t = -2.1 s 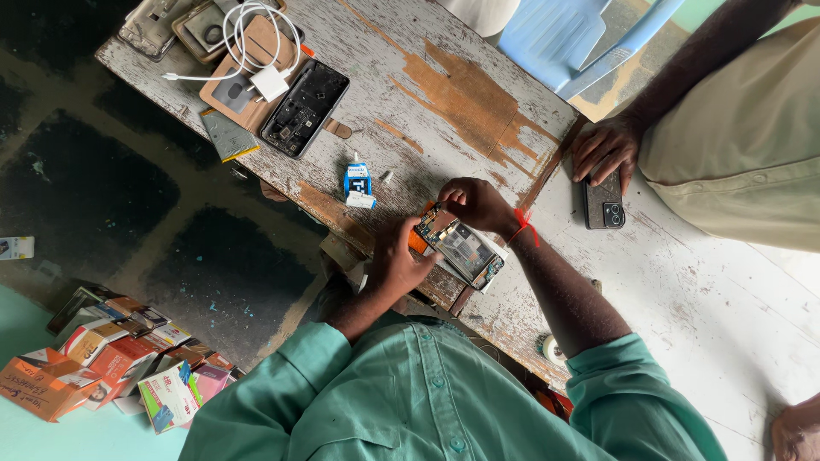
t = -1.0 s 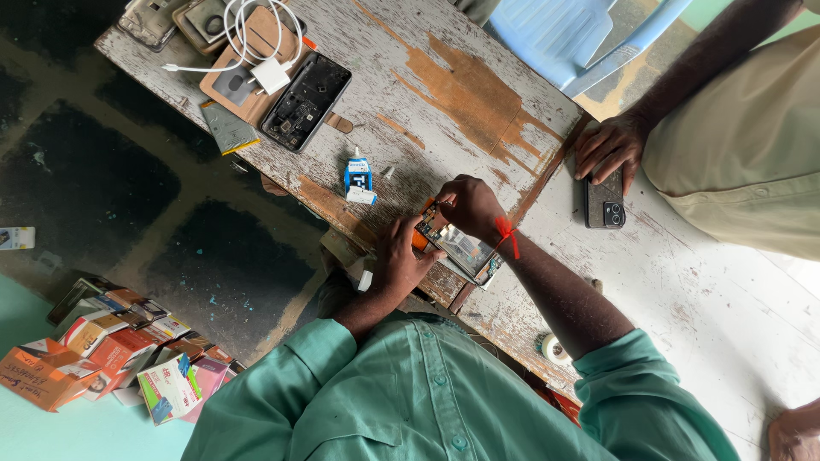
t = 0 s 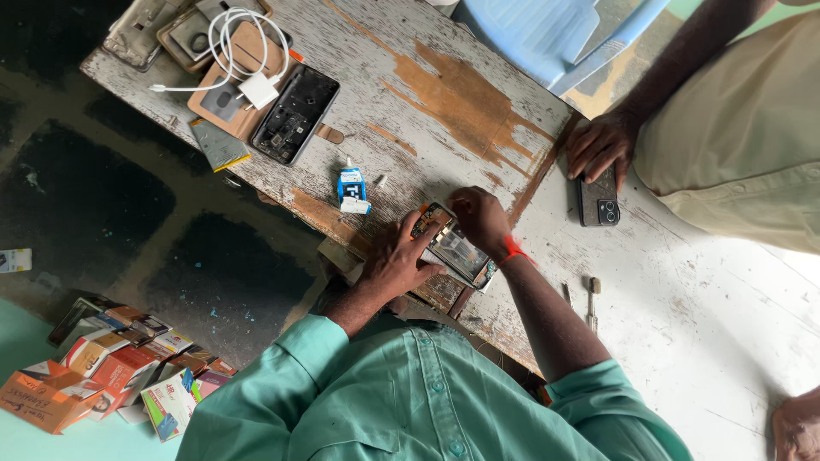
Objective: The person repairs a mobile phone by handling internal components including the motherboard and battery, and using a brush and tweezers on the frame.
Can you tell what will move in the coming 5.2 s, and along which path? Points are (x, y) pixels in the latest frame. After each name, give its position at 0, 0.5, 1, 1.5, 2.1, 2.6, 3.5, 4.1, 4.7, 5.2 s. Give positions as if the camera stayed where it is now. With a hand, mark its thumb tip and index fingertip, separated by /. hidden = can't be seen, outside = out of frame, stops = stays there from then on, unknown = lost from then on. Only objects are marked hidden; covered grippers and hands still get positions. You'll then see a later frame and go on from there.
opened phone frame with exposed components: (455, 246) (457, 248) (451, 251) (456, 250) (452, 250) (445, 248) (449, 250) (460, 248) (501, 230) (501, 245)
left hand: (443, 274)/(438, 221) (440, 277)/(439, 226) (439, 281)/(439, 228) (441, 276)/(430, 232) (440, 268)/(432, 235) (428, 251)/(428, 246) (433, 231)/(423, 210) (443, 236)/(445, 223) (460, 265)/(459, 264) (466, 284)/(456, 275)
right hand: (454, 202)/(447, 199) (466, 203)/(462, 204) (463, 248)/(456, 235) (444, 229)/(454, 208) (453, 223)/(453, 202) (445, 245)/(450, 220) (448, 288)/(469, 236) (463, 285)/(497, 250) (481, 285)/(495, 276) (481, 292)/(497, 287)

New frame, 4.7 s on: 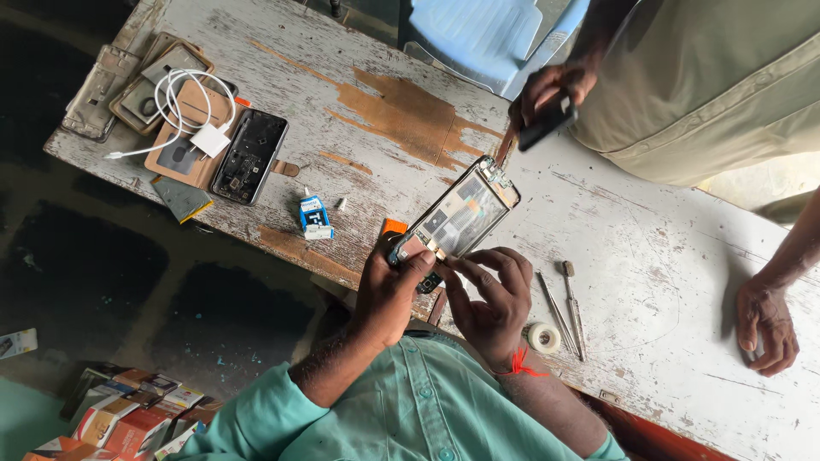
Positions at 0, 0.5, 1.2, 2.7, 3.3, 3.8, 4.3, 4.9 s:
opened phone frame with exposed components: (456, 216) (459, 230) (463, 233) (455, 212) (425, 250) (423, 246) stops
left hand: (429, 258)/(428, 258) (436, 274)/(426, 268) (441, 282)/(426, 276) (438, 254)/(425, 248) (403, 248)/(401, 233) (411, 232)/(404, 218) (408, 230)/(388, 212) (412, 248)/(413, 228)
right hand: (449, 272)/(456, 260) (450, 278)/(462, 270) (454, 279)/(468, 245) (451, 250)/(453, 229) (442, 288)/(445, 231) (427, 285)/(442, 228) (434, 275)/(445, 225) (440, 230)/(435, 223)

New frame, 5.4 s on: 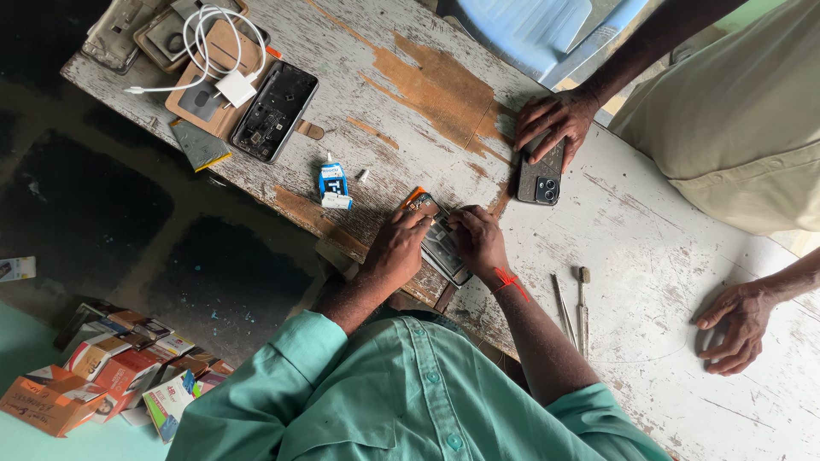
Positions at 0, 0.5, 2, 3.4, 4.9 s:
left hand: (414, 239)/(425, 219) (416, 240)/(426, 219) (412, 244)/(427, 221) (435, 227)/(435, 217) (430, 217)/(432, 216)
right hand: (457, 224)/(451, 217) (450, 229)/(446, 217) (440, 247)/(446, 230) (461, 242)/(456, 234) (445, 234)/(442, 226)

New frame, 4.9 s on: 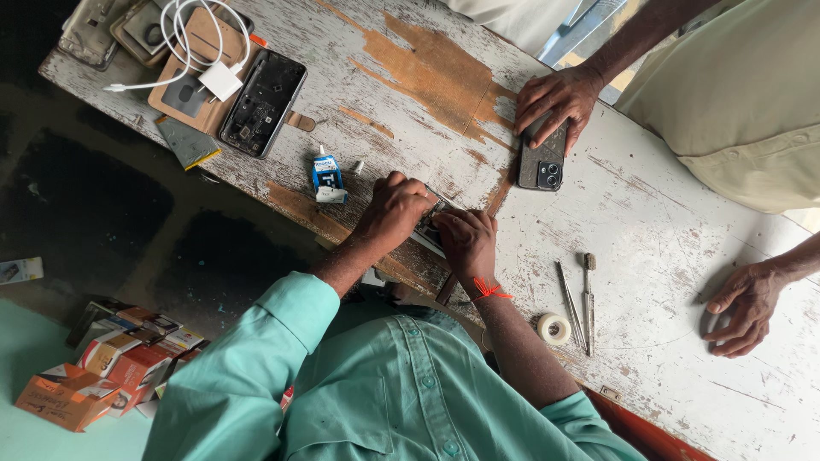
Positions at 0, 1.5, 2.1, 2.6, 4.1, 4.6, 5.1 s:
left hand: (425, 207)/(427, 206) (413, 221)/(425, 213) (406, 233)/(422, 206) (411, 240)/(419, 217) stops
right hand: (440, 226)/(436, 218) (447, 233)/(438, 212) (435, 223)/(439, 211) (436, 218)/(456, 186) stops

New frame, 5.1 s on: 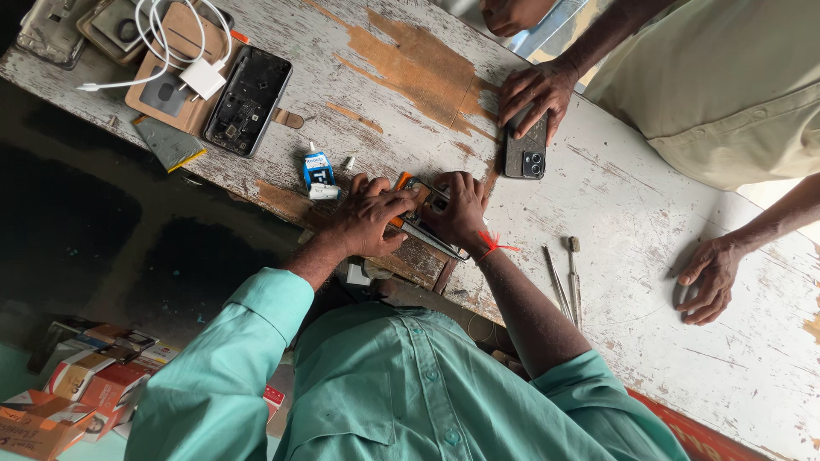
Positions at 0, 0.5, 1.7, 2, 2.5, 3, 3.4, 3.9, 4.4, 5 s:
right hand: (424, 214)/(438, 182) (423, 214)/(439, 183) (428, 218)/(448, 189) (426, 221)/(446, 183) (426, 215)/(448, 174) (426, 217)/(443, 183) (426, 229)/(427, 222) (425, 226)/(426, 218) (427, 238)/(422, 228) (414, 238)/(423, 233)

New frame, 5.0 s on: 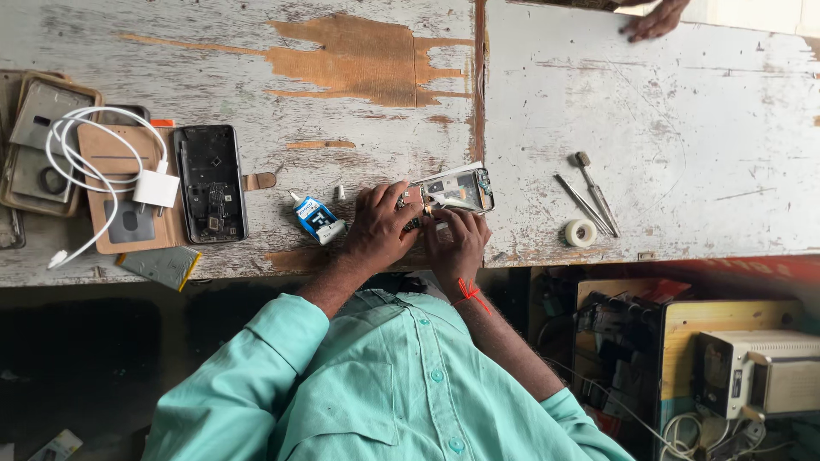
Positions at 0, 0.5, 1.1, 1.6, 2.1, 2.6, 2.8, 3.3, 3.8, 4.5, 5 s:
opened phone frame with exposed components: (448, 195) (444, 192) (437, 193) (439, 193) (440, 192) (440, 192) (440, 192) (440, 192) (437, 204) (430, 194) (435, 181)
left hand: (416, 233)/(418, 208) (411, 234)/(416, 207) (412, 232)/(415, 205) (410, 234)/(414, 207) (410, 234)/(416, 205) (408, 234)/(412, 206) (408, 235)/(412, 205) (408, 236)/(412, 205) (403, 233)/(410, 188) (409, 193)/(413, 183) (406, 187)/(406, 171)
right hand: (428, 221)/(435, 214) (427, 215)/(433, 212) (424, 234)/(423, 211) (426, 232)/(423, 210) (429, 233)/(422, 208) (433, 236)/(427, 210) (424, 239)/(420, 209) (424, 242)/(423, 210) (443, 233)/(437, 172) (442, 225)/(450, 166) (425, 204)/(420, 192)

